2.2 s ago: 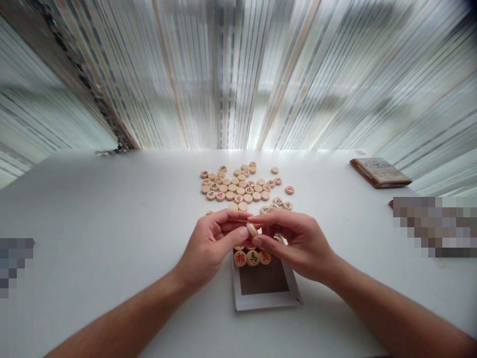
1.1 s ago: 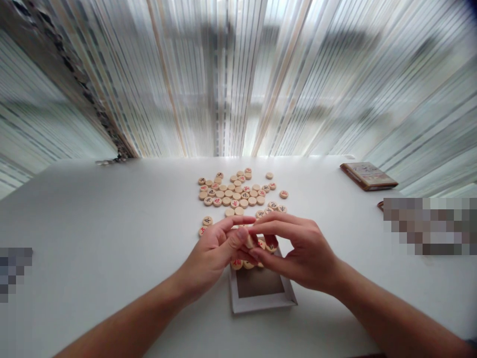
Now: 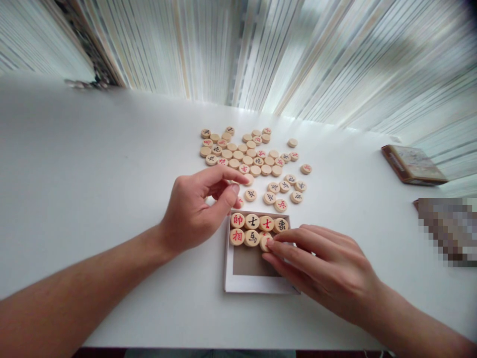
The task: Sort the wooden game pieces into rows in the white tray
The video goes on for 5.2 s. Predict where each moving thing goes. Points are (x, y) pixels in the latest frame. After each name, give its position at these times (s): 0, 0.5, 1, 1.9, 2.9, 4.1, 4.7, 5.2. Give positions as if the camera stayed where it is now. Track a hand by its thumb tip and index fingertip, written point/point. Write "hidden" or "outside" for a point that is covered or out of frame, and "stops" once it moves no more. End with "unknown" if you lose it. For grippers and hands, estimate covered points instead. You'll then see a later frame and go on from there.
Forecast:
left hand: (236, 188)/(247, 185) (236, 188)/(247, 185) (233, 185)/(243, 183) (215, 162)/(216, 170) (215, 165)/(217, 173) stops
right hand: (271, 252)/(270, 251) (272, 249)/(270, 249) (280, 249)/(277, 245) (325, 153)/(314, 166) (305, 170)/(303, 185) (303, 170)/(302, 188) (301, 171)/(301, 187) (353, 146)/(328, 160)

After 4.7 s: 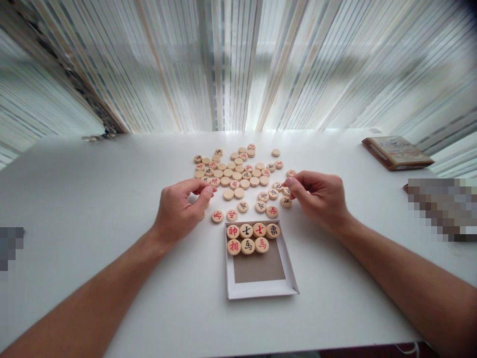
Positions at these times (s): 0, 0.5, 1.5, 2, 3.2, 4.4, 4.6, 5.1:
left hand: (211, 188)/(214, 194) (209, 187)/(212, 192) (208, 187)/(212, 188) (208, 188)/(212, 190) (217, 197)/(223, 201) (190, 174)/(193, 172) (189, 174)/(191, 169) (184, 162)/(187, 156)
right hand: (282, 179)/(287, 193) (319, 151)/(304, 165) (297, 169)/(288, 180) (295, 169)/(287, 182) (245, 174)/(241, 175) (251, 170)/(249, 174) (258, 158)/(257, 163) (268, 149)/(270, 152)

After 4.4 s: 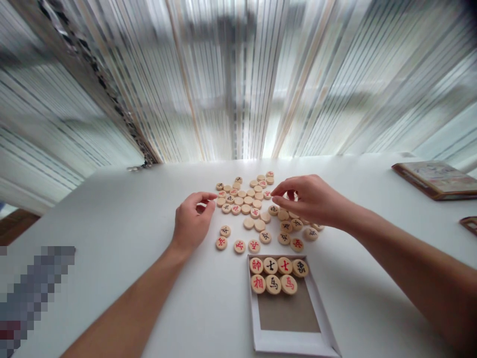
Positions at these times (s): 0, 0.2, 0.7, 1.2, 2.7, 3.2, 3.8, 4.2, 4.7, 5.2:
round wooden piece with black chariot character: (219, 186) (219, 186) (219, 186) hidden (299, 255) (300, 256) (301, 263) (300, 261) (296, 256) (297, 255)
left hand: (215, 201)/(217, 198) (214, 201)/(215, 196) (209, 190)/(211, 184) (220, 183)/(223, 183) (306, 259)/(308, 244) (309, 272)/(311, 240) (315, 279)/(309, 248) (313, 274)/(306, 244) (300, 264)/(301, 238) (299, 265)/(303, 245)
right hand: (274, 199)/(272, 203) (280, 187)/(280, 192) (290, 178)/(291, 181) (294, 176)/(293, 178) (296, 269)/(298, 262) (302, 278)/(298, 263) (311, 275)/(307, 279) (311, 274)/(303, 267) (303, 276)/(298, 250) (304, 273)/(300, 247)

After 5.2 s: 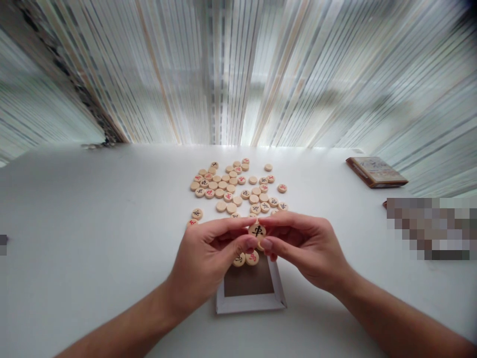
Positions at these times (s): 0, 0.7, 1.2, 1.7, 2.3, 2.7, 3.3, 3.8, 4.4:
round wooden piece with black chariot character: (257, 232) (260, 234) (266, 239) (262, 240) (263, 248) (273, 230) (270, 264) (265, 261) (265, 261)
left hand: (257, 240)/(261, 222) (259, 234)/(268, 226) (264, 250)/(274, 230) (265, 253)/(269, 230) (254, 246)/(265, 250) (230, 216)/(237, 213) stops
right hand: (260, 245)/(258, 223) (259, 253)/(259, 237) (257, 259)/(264, 242) (262, 242)/(265, 255) (259, 260)/(250, 241) (272, 243)/(269, 232) (272, 268)/(272, 268) (267, 268)/(267, 267) (267, 269)/(267, 266)

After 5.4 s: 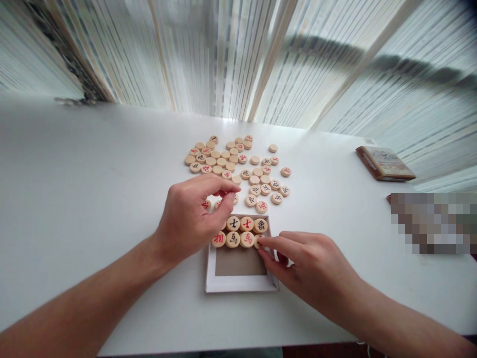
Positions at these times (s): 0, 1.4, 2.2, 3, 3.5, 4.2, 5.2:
left hand: (231, 194)/(241, 193) (203, 175)/(213, 177) (211, 189)/(221, 189) (178, 152)/(186, 153) (172, 152)/(179, 152) (182, 163)/(187, 163) (193, 168)/(197, 169)
right hand: (264, 246)/(259, 252) (260, 168)/(264, 162) (258, 170)/(262, 164) (271, 169)/(271, 169) (298, 150)/(293, 156) (295, 154)/(291, 158) (291, 151)/(284, 159)

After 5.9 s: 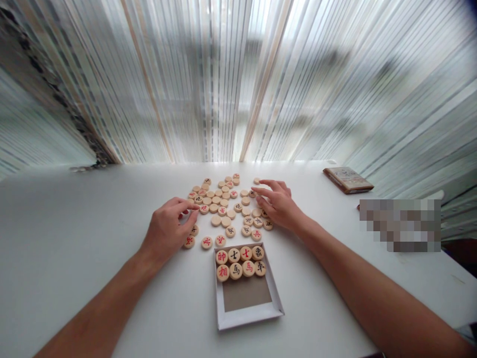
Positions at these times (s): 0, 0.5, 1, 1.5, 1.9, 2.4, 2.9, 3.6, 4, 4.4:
round wooden piece with black chariot character: (253, 194) (254, 195) (257, 200) (233, 213) (237, 237) (241, 240) stops
left hand: (196, 210)/(200, 209) (197, 210)/(200, 210) (200, 212)/(205, 210) (226, 225)/(227, 220) (238, 238)/(239, 234) (240, 244)/(244, 240) (240, 237)/(243, 231) (243, 249)/(246, 235) (241, 244)/(245, 231) (241, 241)/(246, 231)
right hand: (258, 196)/(251, 190) (256, 201)/(248, 196) (256, 205)/(254, 202) (233, 217)/(233, 211) (238, 244)/(238, 233) (236, 251)/(240, 235) (236, 255)/(235, 230) (237, 247)/(233, 233) (235, 260)/(237, 232) (238, 253)/(240, 235)

